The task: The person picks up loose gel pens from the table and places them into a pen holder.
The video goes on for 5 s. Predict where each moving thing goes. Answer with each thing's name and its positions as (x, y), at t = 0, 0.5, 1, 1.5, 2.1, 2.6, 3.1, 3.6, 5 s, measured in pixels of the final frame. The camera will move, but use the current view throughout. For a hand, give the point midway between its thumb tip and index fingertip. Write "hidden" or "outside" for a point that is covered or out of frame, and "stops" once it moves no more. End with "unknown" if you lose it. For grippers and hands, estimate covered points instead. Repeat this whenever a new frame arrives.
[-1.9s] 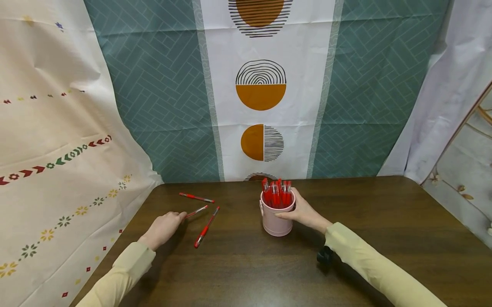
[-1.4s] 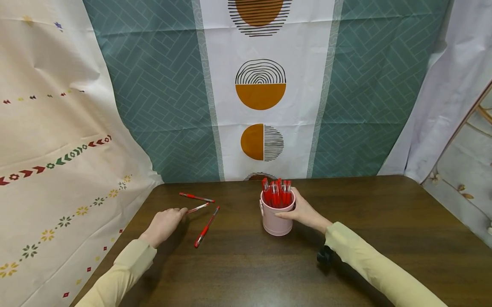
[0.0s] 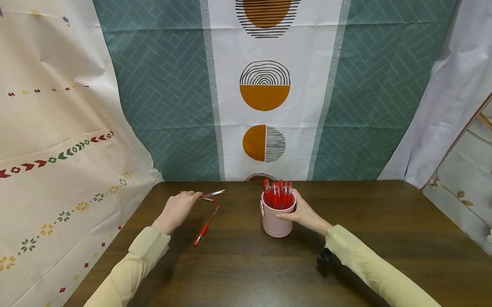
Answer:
red gel pen: (206, 196) (213, 190) (221, 185) (229, 181) (243, 183) (251, 186) (255, 187) (262, 192) (269, 199)
left hand: (195, 200) (203, 194) (210, 189) (215, 185) (228, 182) (239, 181) (250, 186) (259, 190) (266, 199)

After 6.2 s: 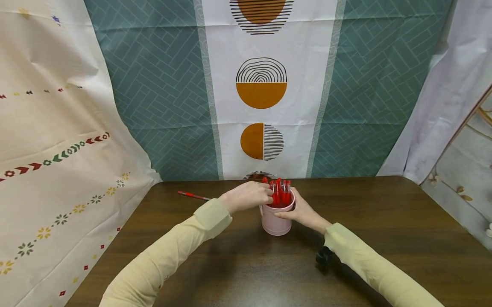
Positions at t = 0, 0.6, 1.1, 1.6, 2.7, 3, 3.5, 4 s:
left hand: (264, 202) (266, 199) (255, 185) (228, 182) (194, 190) (191, 194) (190, 197) (189, 198)

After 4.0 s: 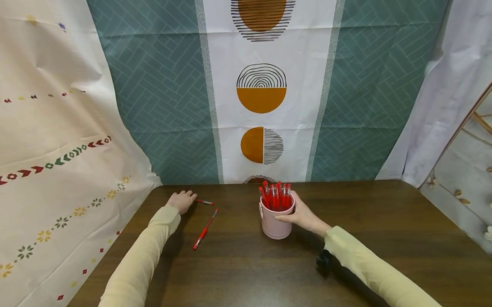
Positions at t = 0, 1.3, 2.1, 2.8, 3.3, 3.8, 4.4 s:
red gel pen: (198, 200) (199, 202) (195, 200) (194, 196) (201, 189) (208, 186) (215, 181)
left hand: (189, 201) (189, 205) (182, 203) (183, 197) (190, 192) (193, 189) (197, 184)

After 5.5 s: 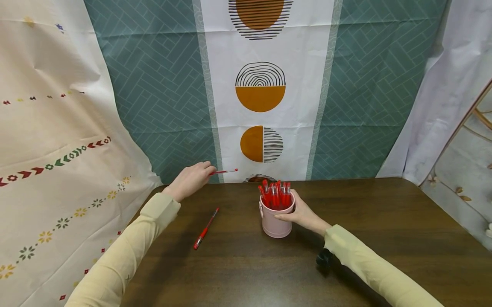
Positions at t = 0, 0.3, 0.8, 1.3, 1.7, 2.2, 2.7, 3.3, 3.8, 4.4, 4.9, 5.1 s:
red gel pen: (218, 172) (218, 172) (227, 170) (235, 169) (245, 171) (253, 175) (257, 181) (261, 189) (267, 194) (269, 200) (271, 202) (271, 203)
left hand: (210, 175) (212, 175) (219, 174) (226, 172) (236, 173) (244, 176) (249, 181) (255, 188) (260, 193) (265, 198) (265, 202) (265, 203)

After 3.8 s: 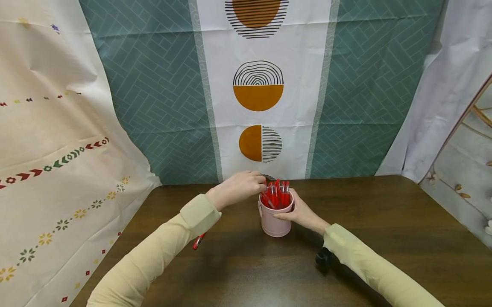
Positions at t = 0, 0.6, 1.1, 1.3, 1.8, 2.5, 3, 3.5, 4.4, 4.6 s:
red gel pen: (265, 194) (267, 199) (269, 202) (269, 203) (269, 204) hidden hidden hidden hidden hidden
left hand: (258, 192) (263, 197) (264, 202) (263, 203) (262, 206) (263, 194) (258, 197) (251, 196) (228, 219) (219, 225)

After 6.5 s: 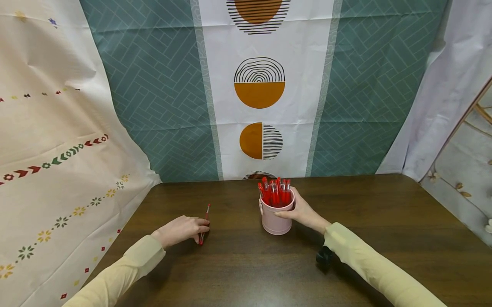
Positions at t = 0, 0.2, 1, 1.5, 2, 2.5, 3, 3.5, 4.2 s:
red gel pen: (204, 225) (201, 228) (200, 236) (202, 221) (209, 203) (217, 192) (219, 181) (234, 178) (245, 172)
left hand: (201, 238) (199, 237) (197, 234) (200, 222) (207, 205) (213, 195) (219, 180) (232, 170) (244, 164)

